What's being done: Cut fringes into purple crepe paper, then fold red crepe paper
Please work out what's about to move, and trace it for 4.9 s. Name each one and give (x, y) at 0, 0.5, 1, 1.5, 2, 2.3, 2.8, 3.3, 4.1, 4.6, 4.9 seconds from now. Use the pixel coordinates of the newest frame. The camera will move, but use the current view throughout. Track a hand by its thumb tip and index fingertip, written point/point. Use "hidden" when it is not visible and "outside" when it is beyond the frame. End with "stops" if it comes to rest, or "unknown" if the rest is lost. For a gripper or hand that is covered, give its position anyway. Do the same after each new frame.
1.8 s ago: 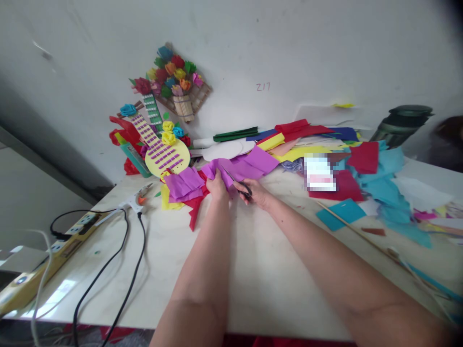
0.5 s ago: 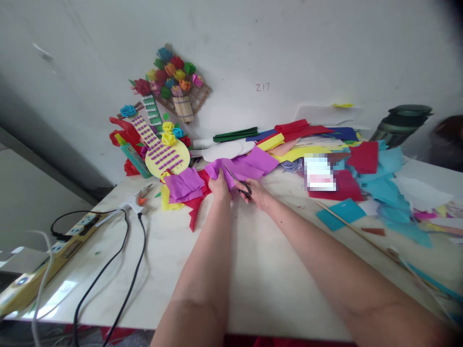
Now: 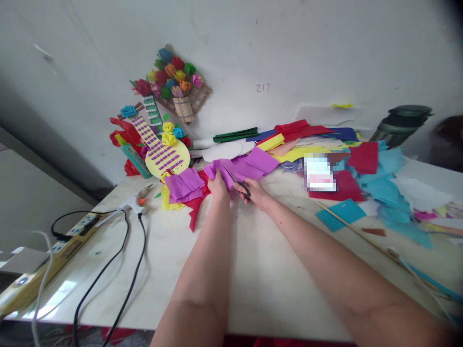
left hand: (217, 170)/(220, 172) (220, 169)/(221, 171) (224, 168)/(225, 170) stops

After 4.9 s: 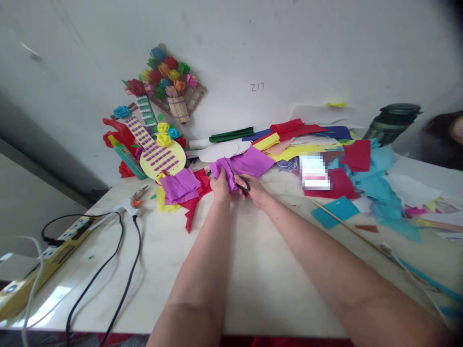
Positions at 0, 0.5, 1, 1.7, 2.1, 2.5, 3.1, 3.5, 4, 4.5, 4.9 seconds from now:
left hand: (222, 167)/(224, 172) (223, 167)/(224, 172) (224, 167)/(225, 171) (226, 167)/(226, 171) (226, 166)/(226, 171) (226, 166)/(226, 172) (228, 167)/(228, 172) (229, 168)/(229, 172) (229, 167)/(228, 172) stops

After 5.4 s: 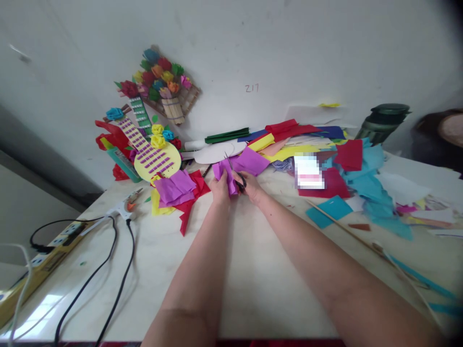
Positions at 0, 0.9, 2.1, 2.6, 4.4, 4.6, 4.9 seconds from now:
black-handled scissors: (236, 175) (237, 177) (237, 176) (241, 169) (250, 186) stops
right hand: (231, 173)/(236, 180) (230, 173)/(236, 180) (231, 172)/(237, 178) (238, 166)/(240, 174) (237, 172)/(237, 174) stops

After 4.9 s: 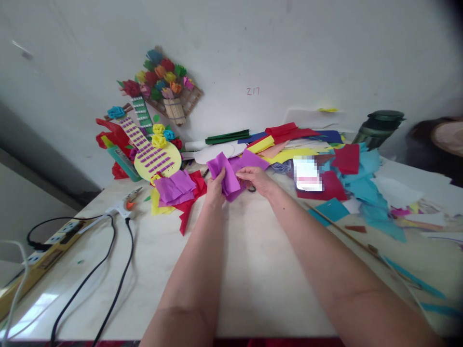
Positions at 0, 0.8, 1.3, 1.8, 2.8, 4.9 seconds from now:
folded purple crepe paper strip: (226, 175) (227, 175) (228, 175) (230, 174) (235, 168) (239, 169)
left hand: (225, 168)/(224, 168) (226, 168)/(225, 169) (226, 169)/(223, 167) (226, 169)/(224, 169) (219, 168)/(221, 173) (164, 175)/(156, 170)
right hand: (236, 175)/(236, 176) (236, 178)/(235, 178) (242, 173)/(237, 170) (239, 167)/(242, 178) (248, 165)/(254, 171) (251, 167)/(254, 169)

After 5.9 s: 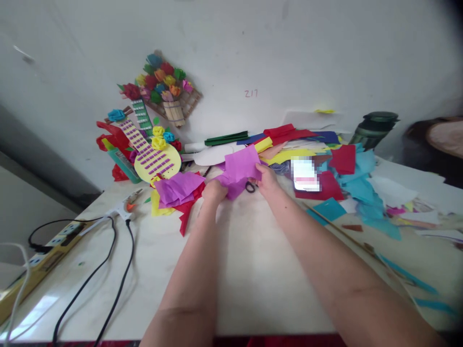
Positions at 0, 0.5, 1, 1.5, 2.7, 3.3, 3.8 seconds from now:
black-handled scissors: (250, 186) (250, 186) (250, 186) (250, 186) (250, 186) (255, 171) (274, 184)
folded purple crepe paper strip: (241, 167) (238, 166) (237, 172) (230, 171) (227, 177) stops
left hand: (227, 189)/(223, 190) (228, 179)/(216, 167) unknown
right hand: (256, 164)/(255, 164) (256, 164)/(255, 163) (248, 170)/(249, 171) (253, 173)/(249, 175) (257, 177)/(250, 169) (259, 181)/(259, 177) (252, 182)/(250, 181)

